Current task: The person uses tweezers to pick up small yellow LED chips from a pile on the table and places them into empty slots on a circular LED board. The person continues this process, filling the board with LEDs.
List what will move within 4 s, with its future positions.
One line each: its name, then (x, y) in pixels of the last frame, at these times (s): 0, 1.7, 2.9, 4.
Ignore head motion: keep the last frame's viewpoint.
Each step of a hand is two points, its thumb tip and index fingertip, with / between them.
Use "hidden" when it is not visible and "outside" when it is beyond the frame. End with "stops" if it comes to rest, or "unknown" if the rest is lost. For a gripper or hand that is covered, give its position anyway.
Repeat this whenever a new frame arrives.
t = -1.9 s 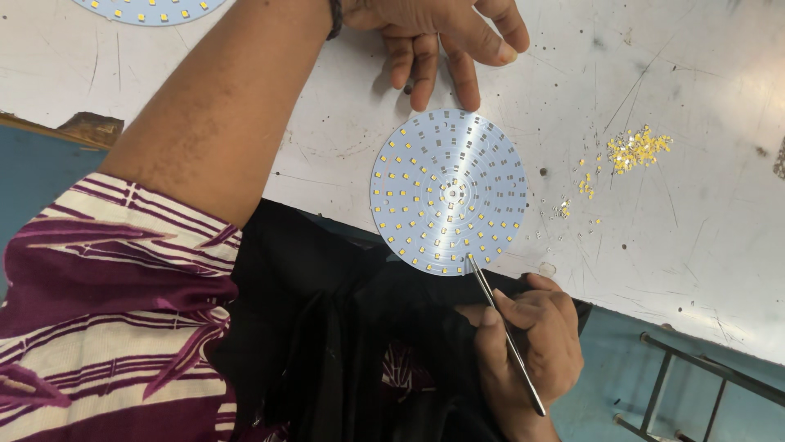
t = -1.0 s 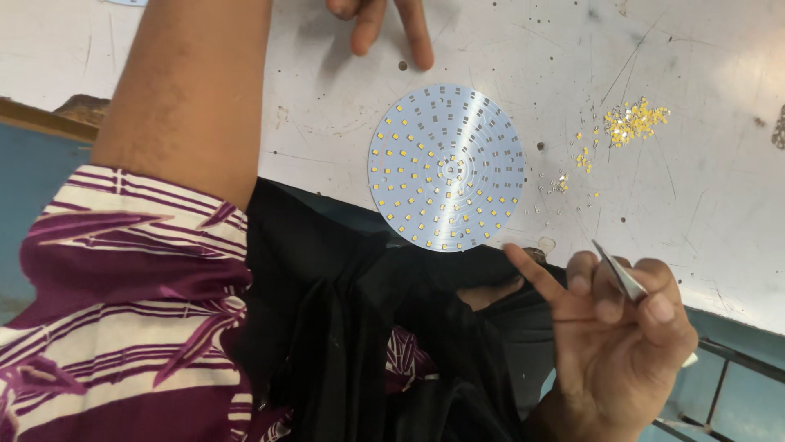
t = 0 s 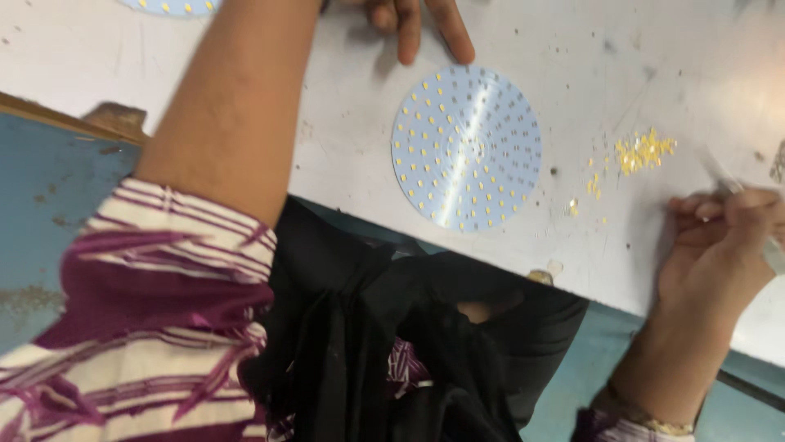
metal tweezers: (738, 203) (698, 246) (646, 327) (507, 335)
left hand: (514, 28)/(490, 16) outside (521, 55)/(493, 42) (524, 52)/(485, 35)
right hand: (746, 214)/(729, 221) (675, 218)/(688, 210) (623, 305)/(627, 298) (487, 302)/(503, 304)

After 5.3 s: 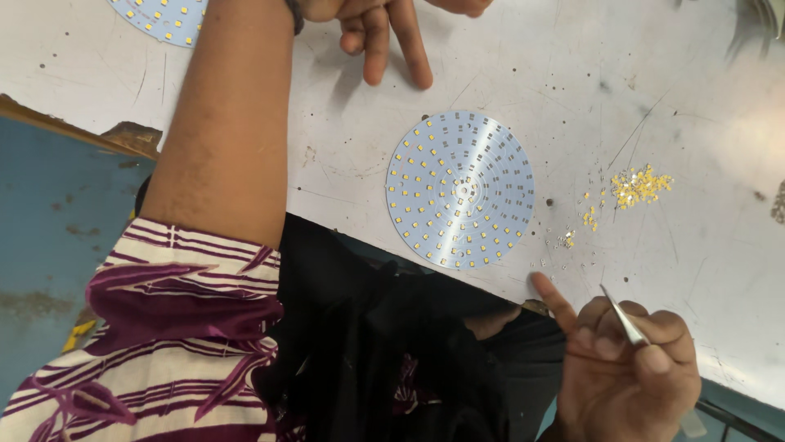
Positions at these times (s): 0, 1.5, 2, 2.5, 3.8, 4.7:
metal tweezers: (630, 329) (669, 298) (700, 354) (624, 257) (704, 282) (710, 214)
pile of yellow LED chips: (639, 187) (639, 187) (639, 187) (639, 187) (607, 208) (623, 176)
left hand: (435, 50)/(470, 14) (499, 16)/(497, 41) (493, 30)/(485, 32) (532, 2)/(519, 9) (525, 88)/(518, 80) (528, 93)/(515, 77)
right hand: (648, 352)/(632, 342) (693, 331)/(654, 325) (711, 353)/(676, 337) (618, 254)/(599, 246) (698, 269)/(676, 266) (694, 192)/(681, 191)

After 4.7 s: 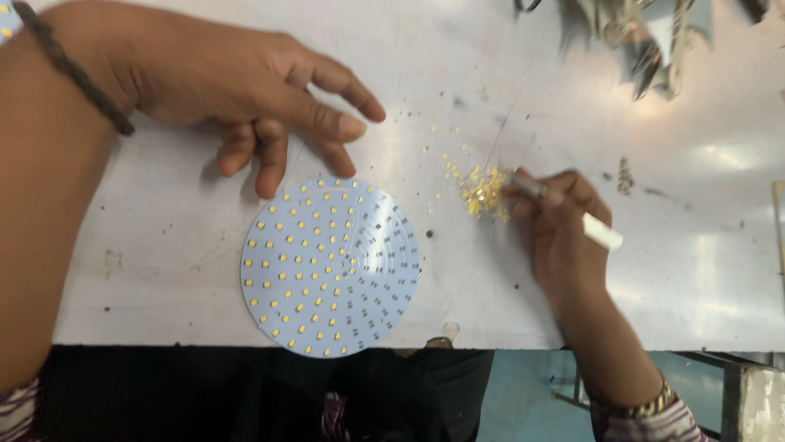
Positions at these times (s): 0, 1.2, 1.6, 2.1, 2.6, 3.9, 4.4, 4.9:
metal tweezers: (564, 210) (490, 331) (490, 331) (492, 355) (409, 355) (499, 332) (498, 331) (511, 323)
left hand: (360, 137)/(362, 106) (353, 143)/(357, 108) (350, 145)/(359, 112) (357, 127)/(361, 100) (349, 134)/(350, 98) (335, 139)/(362, 109) (335, 144)/(356, 113) (342, 146)/(362, 114)
right hand: (548, 191)/(538, 192) (465, 305)/(477, 297) (465, 302)/(476, 295) (465, 318)/(474, 309) (385, 326)/(400, 320) (482, 306)/(488, 299) (474, 301)/(485, 297) (492, 302)/(495, 294)

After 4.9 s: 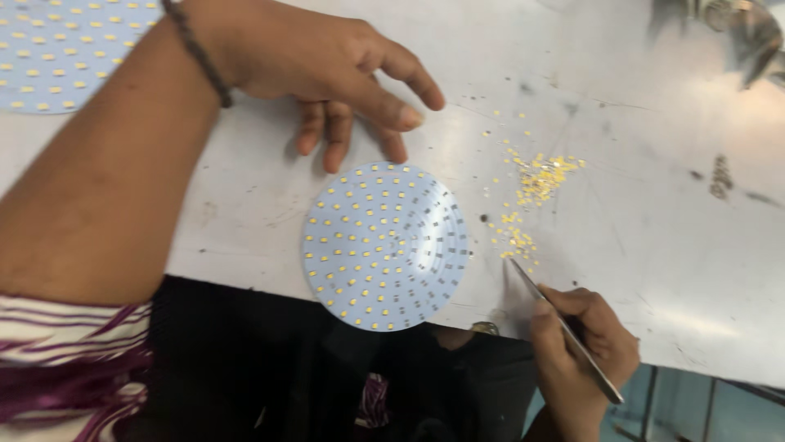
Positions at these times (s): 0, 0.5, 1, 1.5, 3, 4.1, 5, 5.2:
metal tweezers: (565, 329) (554, 332) (550, 330) (555, 328) (545, 284) (542, 284) (498, 290) (500, 292)
right hand: (546, 304)/(549, 296) (529, 301)/(539, 296) (523, 301)/(536, 296) (528, 300)/(539, 291) (519, 266)/(531, 255) (512, 262)/(523, 252) (458, 286)/(463, 265) (472, 286)/(478, 266)

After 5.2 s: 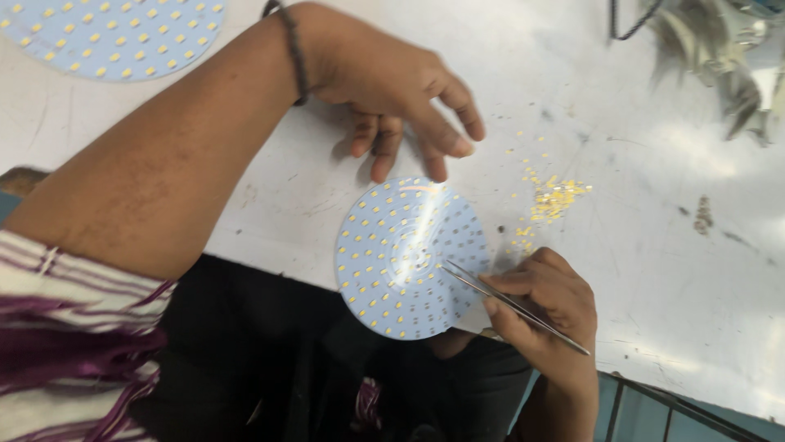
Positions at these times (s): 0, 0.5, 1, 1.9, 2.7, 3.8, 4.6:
metal tweezers: (516, 307) (573, 293) (566, 293) (582, 290) (544, 312) (575, 312) (574, 312)
left hand: (456, 158)/(459, 130) (464, 159)/(466, 130) (462, 159)/(464, 128) (461, 155)/(466, 127) (456, 152)/(458, 121) (465, 154)/(468, 127) (462, 148)/(466, 116)
right hand: (489, 299)/(497, 281) (550, 272)/(557, 263) (537, 271)/(549, 263) (548, 274)/(560, 259) (505, 301)/(516, 290) (541, 292)/(551, 286) (532, 298)/(543, 287)

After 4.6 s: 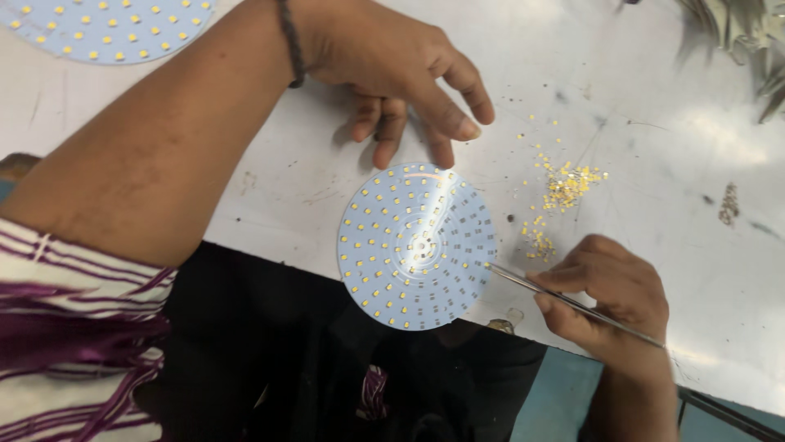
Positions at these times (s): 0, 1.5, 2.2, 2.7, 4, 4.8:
metal tweezers: (577, 307) (572, 299) (563, 293) (555, 314) (579, 316) (562, 310)
left hand: (461, 138)/(467, 105) (459, 149)/(465, 123) (454, 148)/(463, 117) (454, 142)/(463, 111) (457, 150)/(469, 125) (457, 157)/(468, 121)
right hand: (533, 292)/(545, 281) (541, 274)/(555, 266) (535, 270)/(548, 264) (513, 306)/(524, 292) (553, 292)/(562, 286) (534, 284)/(547, 276)

